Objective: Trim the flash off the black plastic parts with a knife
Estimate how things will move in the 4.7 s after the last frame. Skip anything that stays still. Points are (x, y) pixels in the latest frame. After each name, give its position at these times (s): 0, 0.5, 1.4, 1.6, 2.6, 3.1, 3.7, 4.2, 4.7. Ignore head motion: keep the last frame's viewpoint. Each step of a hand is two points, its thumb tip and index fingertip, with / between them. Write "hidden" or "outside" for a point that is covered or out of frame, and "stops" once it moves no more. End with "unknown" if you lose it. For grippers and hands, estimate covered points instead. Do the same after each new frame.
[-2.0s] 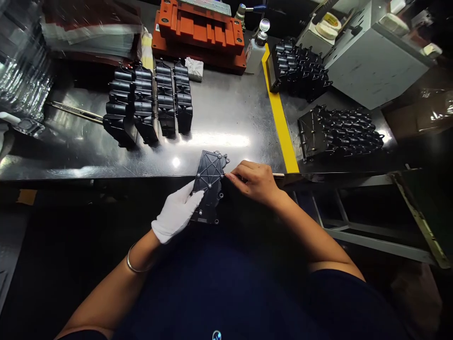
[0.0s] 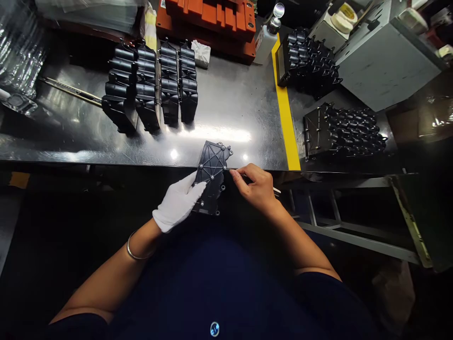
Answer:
black plastic housing: (211, 178) (209, 178) (208, 176) (213, 188) (189, 197) (174, 202) (177, 155) (143, 181) (135, 163)
slim metal trimming knife: (252, 179) (255, 163) (250, 175) (261, 164) (210, 203) (227, 185) (227, 192) (220, 192) (230, 199)
left hand: (210, 182)/(210, 174) (206, 179)/(208, 172) (206, 178)/(206, 173) (209, 200)/(213, 193) unknown
right hand: (230, 173)/(233, 180) (230, 167)/(236, 170) (229, 174)/(232, 177) (237, 173)/(238, 168) (199, 203)/(193, 191) (214, 181)/(207, 176) (203, 188)/(211, 170) (212, 189)/(209, 188) (226, 197)/(221, 194)

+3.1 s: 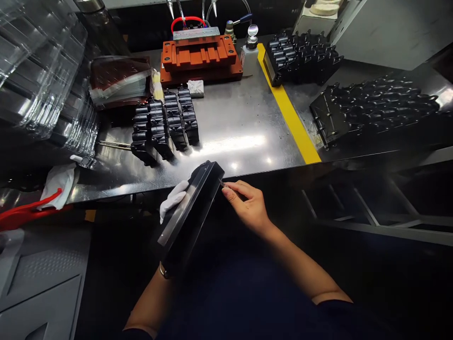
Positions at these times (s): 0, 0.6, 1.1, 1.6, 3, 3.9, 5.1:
black plastic housing: (191, 215) (184, 175) (160, 200) (153, 187) (198, 185) (215, 224) (219, 226)
slim metal trimming knife: (235, 192) (236, 199) (230, 200) (241, 205) (244, 218) (261, 173) (260, 185)
left hand: (188, 206)/(176, 199) (193, 174)/(189, 168) (199, 184)/(180, 178) (178, 187)/(170, 179) (198, 179)/(203, 182) (220, 222)/(227, 205) (227, 221)/(228, 202)
right hand: (222, 190)/(216, 188) (212, 199)/(218, 181) (221, 198)/(220, 198) (236, 204)/(232, 201) (235, 223)/(233, 219) (249, 173)/(248, 174) (240, 183)/(238, 189)

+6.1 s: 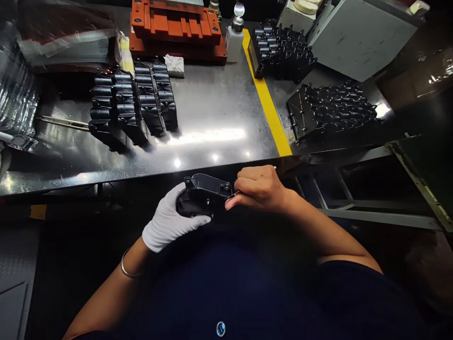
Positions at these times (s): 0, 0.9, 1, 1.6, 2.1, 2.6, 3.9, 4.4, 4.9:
black plastic housing: (204, 196) (204, 206) (208, 215) (206, 214) (203, 211) (208, 204) (186, 192) (191, 193) (186, 191)
slim metal trimming knife: (251, 184) (251, 186) (247, 186) (248, 197) (244, 192) (238, 195) (238, 190) (234, 193) (241, 203)
left hand: (210, 215)/(194, 187) (195, 215)/(196, 196) (197, 218)/(201, 200) (202, 216)/(205, 201) (202, 207)/(204, 197) (213, 211)/(208, 188) (188, 184)/(195, 182) (200, 211)/(203, 189) (196, 199)/(199, 178)
right hand: (222, 205)/(244, 195) (228, 190)/(232, 194) (229, 192)/(232, 197) (224, 236)/(234, 205) (218, 223)/(237, 200) (219, 205)/(219, 194) (232, 190)/(228, 192) (229, 188)/(223, 198) (222, 237)/(235, 216)

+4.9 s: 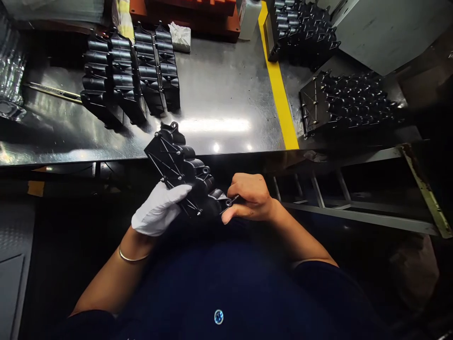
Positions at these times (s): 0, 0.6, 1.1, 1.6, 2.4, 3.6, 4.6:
black plastic housing: (185, 176) (187, 176) (192, 176) (206, 161) (173, 171) (178, 178) (187, 189)
slim metal trimming knife: (242, 193) (244, 191) (244, 186) (275, 162) (241, 175) (240, 179) (246, 165)
left hand: (195, 184)/(199, 163) (195, 176)/(200, 166) (191, 174)/(202, 173) (197, 185)/(199, 173) (188, 176)/(188, 169) (190, 186)/(191, 161) (184, 187)/(192, 171)
right hand: (220, 225)/(235, 205) (220, 209)/(238, 201) (233, 199)/(238, 193) (245, 171)/(242, 149) (226, 168)/(226, 171) (211, 200)/(229, 189) (220, 178)/(226, 179)

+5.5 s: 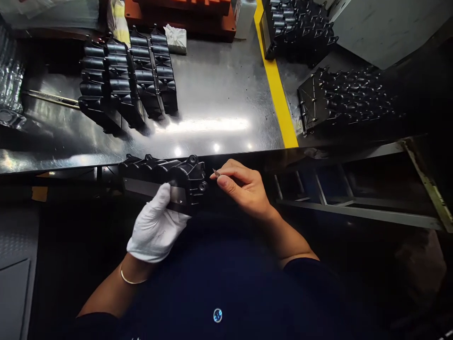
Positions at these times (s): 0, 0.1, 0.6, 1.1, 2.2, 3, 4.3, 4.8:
black plastic housing: (166, 182) (170, 183) (176, 181) (181, 186) (163, 182) hidden (189, 184) (189, 182)
slim metal trimming knife: (229, 179) (225, 182) (225, 183) (233, 183) (235, 183) (235, 178) (258, 179) (258, 176)
left hand: (171, 185)/(167, 175) (173, 183)/(173, 171) (179, 183)/(179, 169) (178, 188)/(178, 171) (180, 188)/(175, 174) unknown
right hand: (217, 178)/(210, 181) (211, 179)/(205, 185) (211, 177)/(206, 181) (219, 185)/(213, 188) (222, 181)/(216, 187) (216, 176)/(218, 173) (221, 221)/(243, 198) (221, 217)/(246, 195)

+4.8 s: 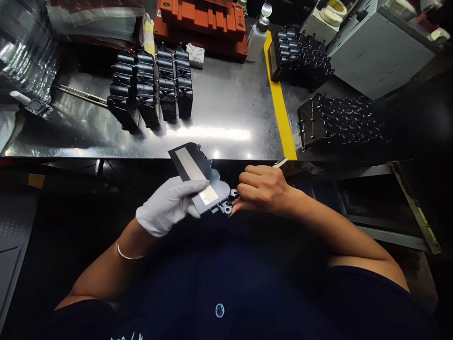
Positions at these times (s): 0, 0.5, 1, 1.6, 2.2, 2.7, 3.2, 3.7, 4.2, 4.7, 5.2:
black plastic housing: (200, 179) (222, 187) (209, 196) (214, 216) (211, 210) (212, 211) (210, 205) (211, 206) (210, 204) (209, 198) (201, 196)
slim metal trimming knife: (262, 179) (272, 184) (242, 180) (239, 179) (236, 191) (239, 196) (236, 192) (240, 196) (243, 195) (238, 192) (230, 179)
left hand: (212, 179)/(217, 177) (211, 180)/(215, 194) (208, 176)/(201, 188) (219, 192)/(210, 202) (212, 186)/(207, 196) (213, 186)/(207, 195) (209, 183)/(205, 191) (212, 185)/(205, 193) (212, 179)/(203, 190) (206, 174)/(203, 187) (203, 164)/(201, 182)
right hand: (226, 214)/(249, 197) (231, 212)/(229, 180) (228, 181)/(221, 178) (225, 181)/(222, 179) (225, 191)/(229, 203) (229, 198)/(238, 212) (228, 194)/(228, 205) (234, 215)/(233, 210) (221, 216)/(236, 206) (220, 202)/(234, 201) (230, 182)/(228, 187)

